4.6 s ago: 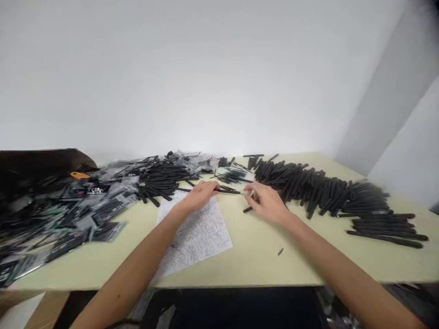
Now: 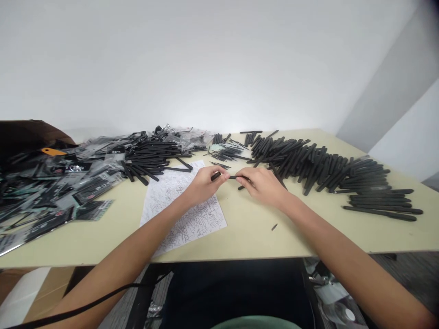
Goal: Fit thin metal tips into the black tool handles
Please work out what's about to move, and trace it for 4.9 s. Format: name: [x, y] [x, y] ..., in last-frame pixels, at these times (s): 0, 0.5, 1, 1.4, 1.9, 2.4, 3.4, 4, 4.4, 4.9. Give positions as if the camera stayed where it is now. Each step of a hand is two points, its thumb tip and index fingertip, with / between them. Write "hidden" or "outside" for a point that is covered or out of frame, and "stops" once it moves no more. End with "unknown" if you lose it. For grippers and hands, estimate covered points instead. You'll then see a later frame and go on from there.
black pen barrel: [240, 178] [237, 178] [254, 174] [253, 174] [252, 176] [248, 179] [242, 177] [242, 180] [240, 184] [244, 182]
black pen cap: [215, 175] [212, 173] [194, 161] [205, 166] [206, 168] [210, 170] [213, 175] [215, 178] stops
thin pen refill: hidden hidden [238, 166] [236, 167] [235, 170] [233, 177] hidden hidden hidden hidden
left hand: [231, 174]/[228, 179] [226, 169]/[220, 183] [203, 154]/[201, 161] [218, 158]/[214, 167] [219, 161]/[215, 169] [223, 164]/[218, 176] [227, 174]/[224, 180] [233, 182]/[231, 182] [234, 188]/[234, 186] [231, 182]/[228, 185]
right hand: [239, 179]/[236, 180] [239, 179]/[236, 181] [246, 171]/[244, 175] [243, 171]/[243, 177] [242, 174]/[244, 182] [240, 178]/[236, 179] [237, 178]/[236, 181] [237, 184]/[233, 182] [237, 187]/[231, 178] [237, 184]/[232, 184]

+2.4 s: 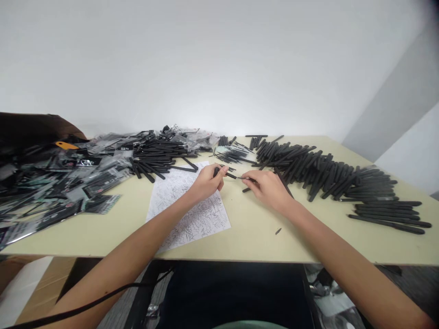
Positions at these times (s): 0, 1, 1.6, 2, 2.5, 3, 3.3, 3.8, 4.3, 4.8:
black pen barrel: [254, 181] [248, 180] [248, 182] [246, 186] [250, 184] [251, 183] [253, 183] [253, 183] [252, 183] [261, 177]
black pen cap: [216, 171] [220, 176] [221, 179] [224, 183] [221, 181] [220, 181] [219, 179] [219, 178] [221, 181] [208, 171]
left hand: [230, 166]/[223, 177] [233, 175]/[229, 181] [239, 184]/[237, 183] [240, 189]/[239, 187] [237, 183]/[234, 186] [239, 184]/[235, 186] [236, 181]/[231, 185] [232, 180]/[230, 183] [238, 186]/[237, 187] [225, 173]/[221, 173]
right hand: [246, 180]/[241, 181] [243, 180]/[241, 182] [242, 186]/[238, 184] [243, 189]/[237, 180] [243, 186]/[237, 186] [243, 183]/[240, 188] [243, 183]/[243, 188] [243, 182]/[241, 187] [243, 184]/[240, 188] [254, 176]/[251, 179]

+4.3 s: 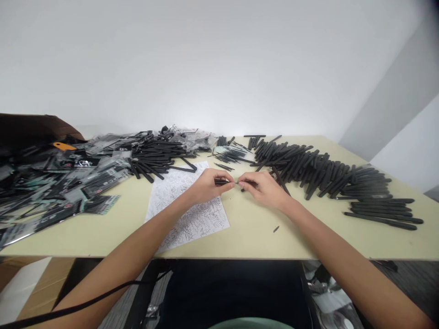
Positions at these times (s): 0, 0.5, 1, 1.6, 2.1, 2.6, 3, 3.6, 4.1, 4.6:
black pen barrel: [250, 183] [259, 176] [263, 172] [258, 178] [258, 178] [256, 178] [257, 174] [256, 177] [257, 176] [253, 182]
black pen cap: [219, 181] [207, 171] [207, 170] [207, 168] [209, 159] [215, 166] [213, 167] [211, 168] [208, 169] [207, 168]
thin pen refill: [237, 175] [240, 171] [245, 164] [232, 172] [224, 166] [225, 171] [226, 171] [229, 172] [227, 170] [225, 174]
left hand: [236, 185]/[235, 186] [224, 172]/[220, 173] unknown
right hand: [241, 183]/[239, 188] [252, 175]/[250, 178] [252, 170]/[252, 172] [249, 175]/[247, 178] [249, 175]/[248, 179] [247, 177]/[246, 181] [245, 173]/[246, 172] [244, 173]/[238, 175] [246, 173]/[241, 176] [242, 181]/[240, 185]

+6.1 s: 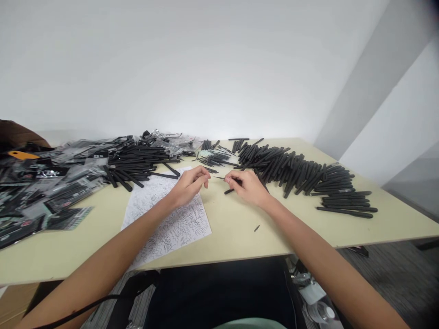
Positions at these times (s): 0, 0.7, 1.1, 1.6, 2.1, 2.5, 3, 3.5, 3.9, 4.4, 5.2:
black pen barrel: [236, 181] [236, 184] [228, 189] [225, 189] [228, 186] [222, 188] [223, 180] [219, 179] stops
black pen cap: [198, 178] [201, 182] [205, 189] [205, 189] [204, 187] [204, 188] [201, 183] [199, 182] stops
left hand: [210, 175]/[211, 179] [218, 183]/[215, 183] [222, 193]/[222, 189] [222, 192]/[217, 189] [222, 191]/[217, 188] [223, 193]/[218, 188] [219, 186]/[212, 182] [218, 184]/[212, 180] stops
right hand: [228, 180]/[226, 183] [226, 183]/[224, 187] [223, 191]/[217, 183] [223, 192]/[214, 181] [224, 189]/[217, 182] [224, 185]/[217, 185] [225, 181]/[224, 179] [227, 176]/[227, 178] [229, 172]/[232, 187] [228, 172]/[232, 187] [228, 174]/[228, 183]

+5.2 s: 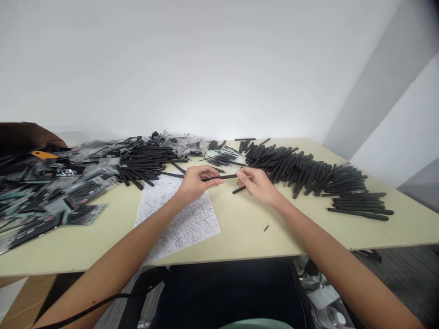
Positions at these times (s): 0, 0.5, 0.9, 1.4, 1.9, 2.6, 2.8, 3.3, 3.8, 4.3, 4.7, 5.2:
black pen barrel: [226, 176] [227, 178] [227, 180] [227, 179] [226, 182] [224, 182] [226, 177] [321, 151] hidden hidden hidden hidden
black pen cap: [206, 179] [207, 180] [207, 180] [206, 180] [207, 181] [207, 171] [209, 169] [318, 141] hidden hidden hidden hidden
black capped pen: hidden hidden hidden hidden hidden hidden hidden hidden [147, 181] [204, 157] [217, 175] [215, 185]
left hand: [226, 183]/[219, 178] [226, 184]/[219, 178] [226, 185]/[220, 179] [226, 184]/[220, 179] [226, 187]/[220, 181] [221, 177]/[215, 170] [217, 169]/[212, 168] [183, 168]/[182, 165] [152, 178]/[142, 177] [204, 164]/[200, 168] [217, 177]/[217, 178] [216, 182]/[211, 187]
right hand: [237, 173]/[236, 183] [237, 173]/[238, 186] [237, 174]/[240, 188] [235, 178]/[236, 183] [235, 176]/[240, 194] [231, 191]/[233, 191] [237, 183]/[237, 184] [324, 158]/[327, 153] [306, 166]/[317, 164] [242, 159]/[240, 142] [223, 178]/[220, 177] [225, 185]/[223, 190]

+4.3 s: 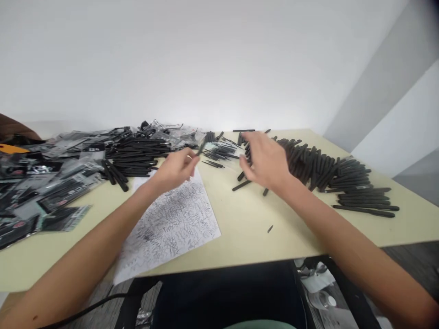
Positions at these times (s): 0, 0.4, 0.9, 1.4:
black capped pen: [200, 151] [215, 171] [212, 182] [212, 184]
left hand: [200, 159]/[195, 163] [214, 173]/[214, 175] [214, 180]/[208, 185] [212, 181]/[202, 190]
right hand: [243, 154]/[241, 135] [221, 174]/[217, 172] [223, 182]/[222, 187] [223, 184]/[221, 188]

